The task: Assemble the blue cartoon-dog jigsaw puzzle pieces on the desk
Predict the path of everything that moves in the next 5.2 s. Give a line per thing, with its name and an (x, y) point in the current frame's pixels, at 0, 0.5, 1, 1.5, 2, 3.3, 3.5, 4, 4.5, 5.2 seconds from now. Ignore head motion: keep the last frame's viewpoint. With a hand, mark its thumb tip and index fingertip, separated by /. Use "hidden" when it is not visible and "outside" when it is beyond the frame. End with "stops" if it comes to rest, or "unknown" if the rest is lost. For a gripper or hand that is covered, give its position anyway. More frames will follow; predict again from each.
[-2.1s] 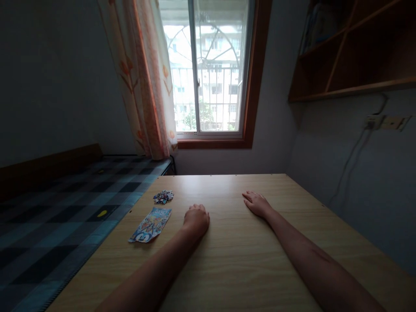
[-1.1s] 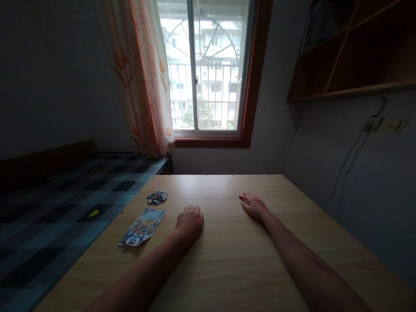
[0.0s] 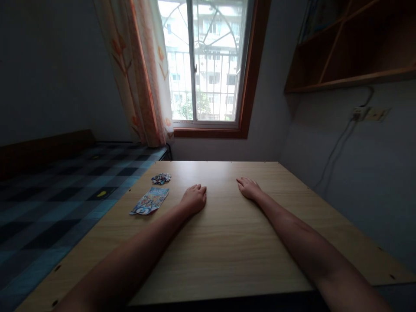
blue cartoon-dog picture sheet: (150, 201) (150, 201) (150, 201) (150, 201) (150, 201) (150, 201) (150, 201) (150, 201) (169, 201) (219, 239)
left hand: (206, 194)/(207, 191) (205, 193)/(205, 195) (205, 193)/(205, 195) (204, 194)/(205, 192) (204, 195)/(205, 192) (203, 197)/(205, 191) (203, 197)/(205, 191) (192, 192)/(193, 186) (179, 197)/(177, 196) (219, 233)/(224, 223)
right hand: (239, 185)/(237, 180) (239, 188)/(239, 182) (237, 190)/(237, 184) (236, 190)/(236, 184) (240, 194)/(238, 188) stops

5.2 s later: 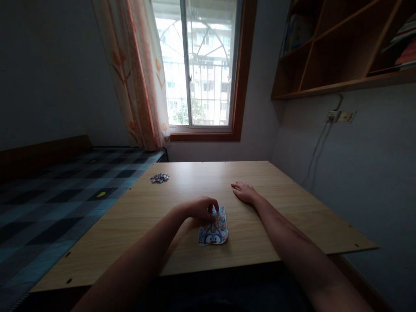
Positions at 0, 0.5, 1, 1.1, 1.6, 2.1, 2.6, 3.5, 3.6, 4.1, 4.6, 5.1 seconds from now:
pile of small jigsaw pieces: (159, 179) (159, 179) (159, 179) (159, 179) (159, 179) (166, 176) (184, 181) (207, 194) stops
left hand: (213, 221)/(218, 213) (188, 185)/(189, 184) (177, 184)/(165, 179) (175, 183)/(161, 178) (170, 178)/(157, 172) (173, 176)/(167, 173) (190, 182)/(187, 177) (205, 178)/(210, 179) (199, 177)/(205, 177) (212, 192)/(212, 186) (201, 184)/(201, 185) (199, 189)/(199, 189)
right hand: (234, 190)/(231, 185) (234, 190)/(231, 185) (234, 190)/(231, 186) (234, 190)/(231, 186) (230, 186)/(229, 182) (228, 180)/(226, 176) (225, 181)/(224, 178) (220, 191)/(218, 186) (221, 191)/(218, 187) unknown

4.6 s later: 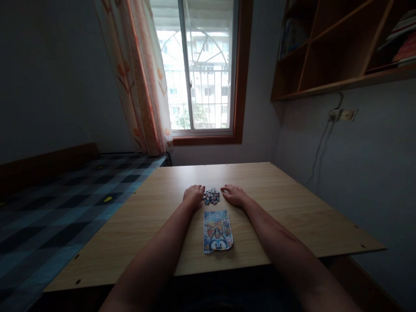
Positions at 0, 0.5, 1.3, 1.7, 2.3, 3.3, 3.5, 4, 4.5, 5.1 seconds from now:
left hand: (203, 187)/(203, 188) (201, 191)/(201, 192) (201, 191)/(201, 191) (201, 192)/(201, 192) (201, 192)/(202, 191) (201, 192)/(202, 192) (201, 191)/(202, 191) (199, 186)/(197, 186) (206, 187)/(206, 185) (221, 210)/(225, 196)
right hand: (223, 194)/(221, 189) (224, 195)/(221, 190) (224, 194)/(221, 190) (224, 194)/(221, 190) (224, 195)/(221, 190) (224, 194)/(221, 190) (224, 195)/(221, 190) (222, 191)/(221, 185) (221, 186)/(219, 181) (222, 183)/(218, 179)

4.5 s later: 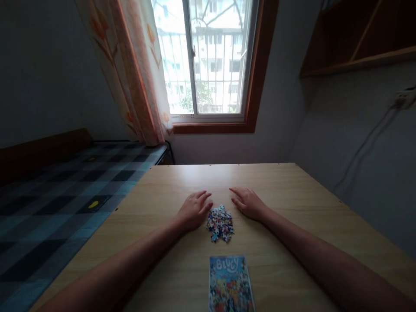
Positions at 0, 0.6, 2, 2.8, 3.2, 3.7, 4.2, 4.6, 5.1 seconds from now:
pile of small jigsaw pieces: (220, 224) (225, 228) (228, 226) (230, 226) (229, 228) (227, 227) (227, 226) (225, 218) (220, 218)
left hand: (212, 202)/(212, 195) (235, 247)/(239, 220) (234, 232)/(236, 227) (235, 240)/(243, 225) (234, 235)/(236, 229) (236, 245)/(244, 236) (237, 244)/(238, 238) (234, 224)/(234, 226) (214, 197)/(213, 192)

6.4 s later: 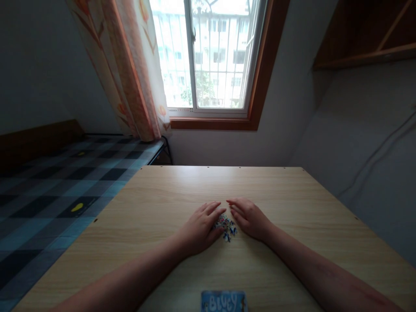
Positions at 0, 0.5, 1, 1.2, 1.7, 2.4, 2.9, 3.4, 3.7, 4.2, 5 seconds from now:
left hand: (221, 229)/(226, 210) (206, 203)/(207, 196) (200, 209)/(207, 205) (202, 213)/(206, 217) (204, 212)/(209, 209) (216, 225)/(214, 208) (213, 216)/(213, 207) (206, 211)/(210, 206) (214, 221)/(216, 207) (219, 235)/(224, 214) (207, 210)/(208, 201)
right hand: (233, 212)/(225, 203) (227, 252)/(212, 221) (227, 243)/(214, 214) (229, 240)/(219, 207) (233, 243)/(220, 208) (231, 242)/(220, 207) (229, 232)/(222, 205) (239, 230)/(222, 205) (243, 231)/(222, 205) (243, 220)/(227, 199) (242, 220)/(226, 201)

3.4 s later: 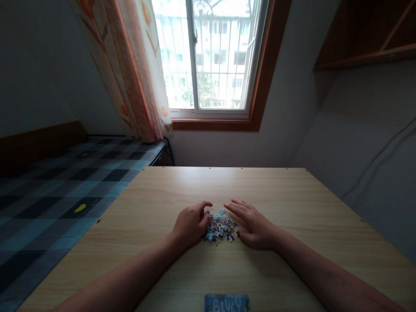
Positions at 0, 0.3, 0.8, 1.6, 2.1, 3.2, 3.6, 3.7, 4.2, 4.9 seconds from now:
left hand: (208, 212)/(212, 207) (216, 223)/(219, 208) (222, 237)/(227, 215) (209, 211)/(210, 202) (209, 211)/(210, 203) (202, 227)/(208, 226) (203, 226)/(207, 229) (203, 226)/(207, 229) (204, 225)/(208, 229) (209, 229)/(211, 228)
right hand: (242, 231)/(224, 206) (246, 232)/(225, 206) (245, 221)/(229, 200) (245, 222)/(228, 202) (236, 223)/(226, 212) (236, 219)/(228, 218) stops

